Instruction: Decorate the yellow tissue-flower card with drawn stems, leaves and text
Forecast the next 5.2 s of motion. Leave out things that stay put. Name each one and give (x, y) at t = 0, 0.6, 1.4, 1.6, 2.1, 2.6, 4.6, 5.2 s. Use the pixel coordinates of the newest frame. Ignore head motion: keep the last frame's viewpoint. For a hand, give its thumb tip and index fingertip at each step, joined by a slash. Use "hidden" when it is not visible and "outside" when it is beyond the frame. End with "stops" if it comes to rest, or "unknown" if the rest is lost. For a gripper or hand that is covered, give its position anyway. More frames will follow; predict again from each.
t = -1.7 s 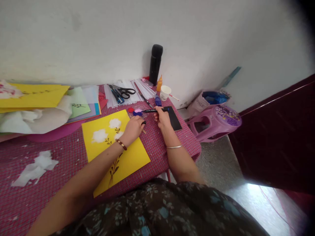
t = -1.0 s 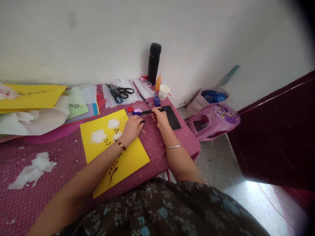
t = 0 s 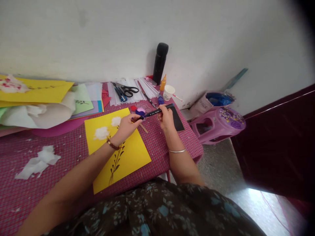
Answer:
black marker pen: (155, 112) (150, 113) (139, 116) (131, 119) (155, 107) (154, 108) (150, 113) (150, 113)
small scrap of white tissue: hidden hidden hidden hidden hidden hidden (31, 173) (48, 166)
left hand: (141, 121)/(142, 120) (141, 118)/(140, 114) (128, 119)/(124, 120) (118, 118)/(117, 120) (108, 114)/(121, 115) (81, 119)/(110, 121) (28, 176)/(15, 165) (44, 172)/(27, 150)
right hand: (159, 104)/(160, 109) (153, 107)/(154, 111) (144, 110)/(142, 115) (141, 113)/(142, 116) (156, 115)/(157, 116) (156, 114)/(159, 114) (113, 137)/(111, 138) (40, 167)/(58, 160)

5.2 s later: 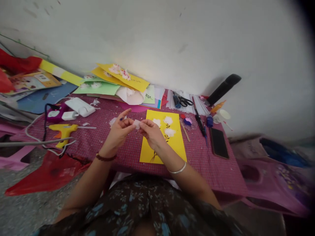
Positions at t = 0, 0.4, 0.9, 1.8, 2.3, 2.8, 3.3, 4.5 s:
small scrap of white tissue: (137, 124) (139, 122) (145, 124) (137, 129) (136, 126) (134, 130) (144, 118) (141, 123)
left hand: (136, 126)/(132, 110) (147, 132)/(135, 108) (141, 129)/(137, 110) (142, 141)/(146, 129) (131, 119)/(148, 123) (126, 117)/(146, 126) (119, 119)/(144, 122) (140, 140)/(143, 127)
right hand: (138, 122)/(140, 123) (139, 121)/(140, 123) (145, 121)/(147, 124) (137, 128)/(137, 130) (138, 125)/(138, 128) (137, 128)/(136, 130) (145, 119)/(146, 122) (141, 122)/(143, 123)

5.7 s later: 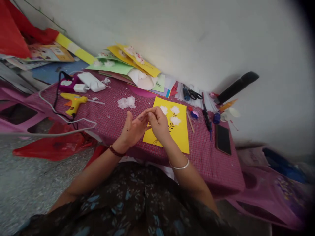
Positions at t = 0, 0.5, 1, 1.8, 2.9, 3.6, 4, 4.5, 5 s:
yellow card with three white tissue flowers: (168, 126) (168, 126) (168, 126) (168, 126) (168, 126) (168, 126) (168, 126) (168, 126) (168, 101)
small scrap of white tissue: (147, 113) (136, 123) (133, 119) (128, 112) (125, 86) hidden hidden hidden hidden
left hand: (128, 109)/(152, 113) (122, 115)/(150, 124) (121, 96)/(154, 99) (138, 100)/(144, 100) (125, 94)/(123, 92) (128, 83)/(129, 97) (158, 99)/(157, 97) (159, 110)/(158, 110) (155, 94)/(159, 95)
right hand: (148, 114)/(146, 115) (138, 123)/(138, 125) (141, 99)/(144, 103) (127, 112)/(130, 114) (129, 87)/(127, 85) (188, 113)/(187, 114) (191, 116)/(191, 117) (188, 117)/(189, 117) (185, 111)/(183, 112)

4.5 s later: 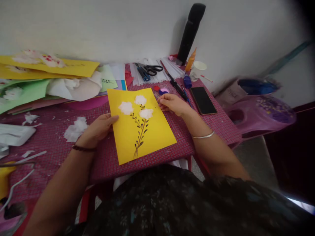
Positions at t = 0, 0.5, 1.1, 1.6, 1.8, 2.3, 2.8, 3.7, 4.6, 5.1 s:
yellow card with three white tissue flowers: (140, 124) (123, 100) (126, 93) (117, 85) (115, 86) (115, 89) (113, 87) (120, 92) (109, 88) (103, 86)
thin wooden stick: (166, 107) (166, 107) (166, 107) (166, 107) (166, 107) (166, 107) (166, 107) (166, 107) (161, 98) (160, 99)
left hand: (120, 117)/(121, 115) (100, 101)/(108, 98) (111, 106)/(116, 104) (104, 102)/(108, 100) (100, 103)/(105, 100) (99, 104)/(103, 101) (101, 104)/(105, 102) (109, 109)/(107, 104) unknown
right hand: (157, 102)/(158, 102) (149, 99)/(148, 100) (154, 100)/(152, 100) unknown

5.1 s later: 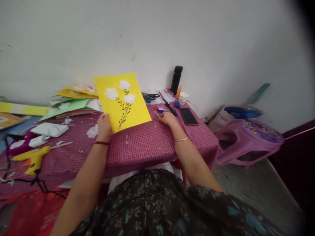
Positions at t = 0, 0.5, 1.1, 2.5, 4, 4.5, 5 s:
yellow card with three white tissue flowers: (122, 102) (131, 108) (125, 107) (123, 100) (183, 71) (157, 66) (128, 67)
left hand: (109, 113)/(110, 113) (115, 113)/(115, 112) (112, 113)/(113, 112) (120, 116)/(121, 114) (123, 118)/(127, 120) (136, 116)/(138, 119) (137, 120)/(135, 125)
right hand: (156, 117)/(160, 120) (159, 115)/(160, 117) (145, 116)/(145, 117) (147, 118)/(146, 115) (187, 83)/(188, 82) (171, 80)/(169, 75) (140, 78)/(140, 77)

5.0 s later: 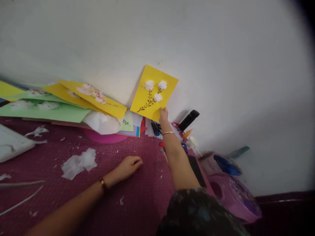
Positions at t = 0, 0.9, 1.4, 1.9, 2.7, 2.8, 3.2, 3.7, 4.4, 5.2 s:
yellow card with three white tissue flowers: (154, 94) (146, 98) stops
slim grey pen: hidden hidden hidden hidden hidden hidden hidden hidden (173, 131) (172, 111)
left hand: (144, 163)/(138, 169) (141, 163)/(139, 169) (141, 163)/(140, 169) (139, 168)/(135, 167) unknown
right hand: (158, 107)/(158, 105) (153, 106)/(152, 106) (153, 106)/(154, 106) (176, 109)/(175, 108) (208, 173)/(203, 172) (204, 175)/(200, 175) (193, 170)/(190, 171) (179, 142)/(178, 144) (174, 140)/(174, 141) (173, 116)/(170, 116)

